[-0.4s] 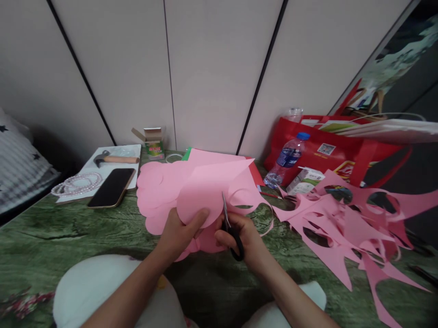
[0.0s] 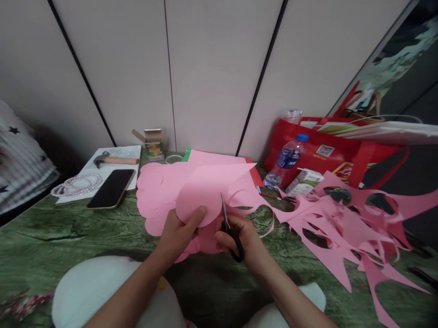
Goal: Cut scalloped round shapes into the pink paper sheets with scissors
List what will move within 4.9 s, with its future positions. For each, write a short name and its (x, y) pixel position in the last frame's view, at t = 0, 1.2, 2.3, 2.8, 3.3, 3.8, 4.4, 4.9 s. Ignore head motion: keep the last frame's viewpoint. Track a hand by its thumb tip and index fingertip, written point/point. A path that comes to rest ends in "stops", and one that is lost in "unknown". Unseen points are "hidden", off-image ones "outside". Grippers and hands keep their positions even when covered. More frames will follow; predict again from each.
left hand: (206, 209)/(198, 228) (212, 217)/(201, 236) (209, 214)/(200, 227) (209, 210)/(198, 236) (211, 217)/(199, 234) (209, 215)/(194, 233) (208, 212)/(195, 234) (207, 209)/(195, 234)
right hand: (210, 237)/(220, 237) (210, 240)/(217, 232) (210, 238)/(220, 236) (211, 235)/(220, 237) (211, 234)/(217, 227) (213, 231)/(218, 230) stops

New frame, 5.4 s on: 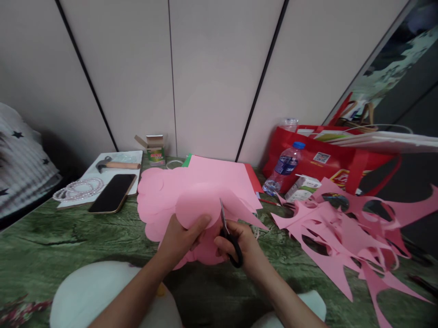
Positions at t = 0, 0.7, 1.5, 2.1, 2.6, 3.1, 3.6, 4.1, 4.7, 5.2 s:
left hand: (209, 215)/(199, 239) (213, 222)/(210, 219) (211, 221)/(197, 236) (209, 220)/(194, 235) (210, 217)/(201, 239) (208, 215)/(200, 238) (212, 221)/(201, 244) (214, 223)/(201, 245) (213, 223)/(200, 242) (210, 221)/(198, 240)
right hand: (209, 242)/(220, 242) (212, 242)/(212, 224) (213, 241)/(217, 232) (213, 239)/(218, 233) (214, 238)/(217, 236) (228, 232)/(213, 235) (214, 241)/(219, 234) (214, 246)/(222, 235) (214, 242)/(217, 231) (213, 238)/(220, 234)

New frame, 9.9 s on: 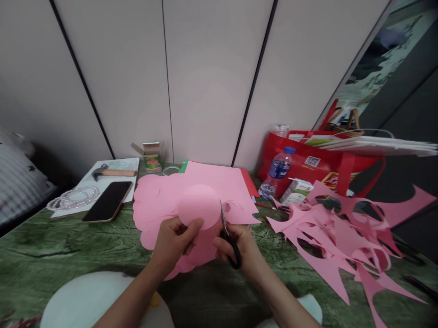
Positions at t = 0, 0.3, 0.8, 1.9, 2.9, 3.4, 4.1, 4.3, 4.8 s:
black-handled scissors: (227, 236) (227, 235) (227, 234) (230, 230) (234, 228) (239, 225) (244, 224) (240, 225) (222, 236)
rounded pink paper piece: (198, 207) (203, 213) (203, 210) (201, 206) (208, 211) (212, 218) (213, 223) (209, 219) (196, 208)
left hand: (203, 220)/(193, 243) (204, 226)/(195, 243) (203, 224)/(193, 241) (201, 219)/(192, 238) (202, 217)/(196, 241) (205, 222)/(197, 241) (211, 225)/(208, 238) (207, 218)/(205, 232) (199, 214)/(198, 219)
right hand: (208, 244)/(217, 244) (207, 247)/(214, 238) (209, 240)/(215, 238) (213, 230)/(219, 235) (213, 232)/(220, 226) (220, 225)/(222, 220) (225, 222)/(231, 217) (220, 225)/(227, 219) (207, 243)/(209, 234)

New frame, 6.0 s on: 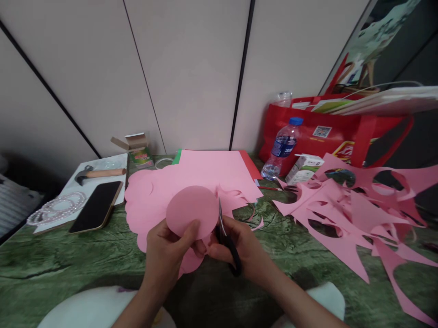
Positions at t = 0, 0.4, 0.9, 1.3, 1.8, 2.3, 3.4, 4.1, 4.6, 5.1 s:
black-handled scissors: (224, 238) (224, 237) (224, 238) (224, 237) (225, 237) (226, 237) (224, 240) (225, 238) (225, 239) (231, 232)
left hand: (201, 221)/(197, 237) (201, 222)/(198, 238) (201, 222)/(197, 239) (201, 224)/(198, 241) (201, 224)/(200, 244) (199, 219)/(201, 239) (203, 223)/(201, 251) (201, 223)/(200, 244) (198, 220)/(197, 237) (199, 221)/(196, 237)
right hand: (208, 250)/(213, 244) (207, 250)/(212, 242) (207, 253)/(212, 243) (207, 251)/(210, 242) (205, 252)/(217, 244) (205, 253)/(217, 245) (203, 257)/(212, 243) (205, 254)/(217, 246) (204, 253)/(218, 248) (210, 235)/(219, 235)

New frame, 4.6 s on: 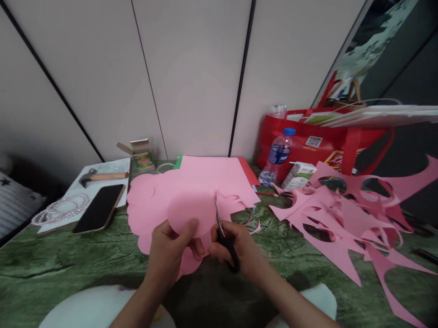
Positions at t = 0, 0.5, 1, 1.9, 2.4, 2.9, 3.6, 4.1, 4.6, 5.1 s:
black-handled scissors: (223, 238) (229, 232) (244, 219) (222, 236) (222, 236) (222, 237) (239, 221) (234, 226) (219, 240) (219, 240)
rounded pink paper piece: (192, 213) (194, 212) (206, 219) (192, 214) (194, 216) (193, 216) (195, 216) (195, 217) (190, 214) (190, 216)
left hand: (199, 220)/(197, 236) (199, 221)/(197, 236) (206, 225)/(202, 239) (202, 219)/(205, 251) (205, 224)/(206, 256) (205, 224)/(206, 256) (205, 224)/(205, 257) (207, 224)/(208, 251) (204, 221)/(202, 252) (206, 223)/(204, 255)
right hand: (204, 249)/(217, 246) (210, 233)/(218, 234) (222, 219)/(229, 212) (203, 246)/(211, 240) (205, 247)/(213, 242) (204, 250)/(212, 241) (220, 218)/(224, 217) (213, 227)/(220, 221) (201, 252)/(209, 244) (202, 255)/(210, 245)

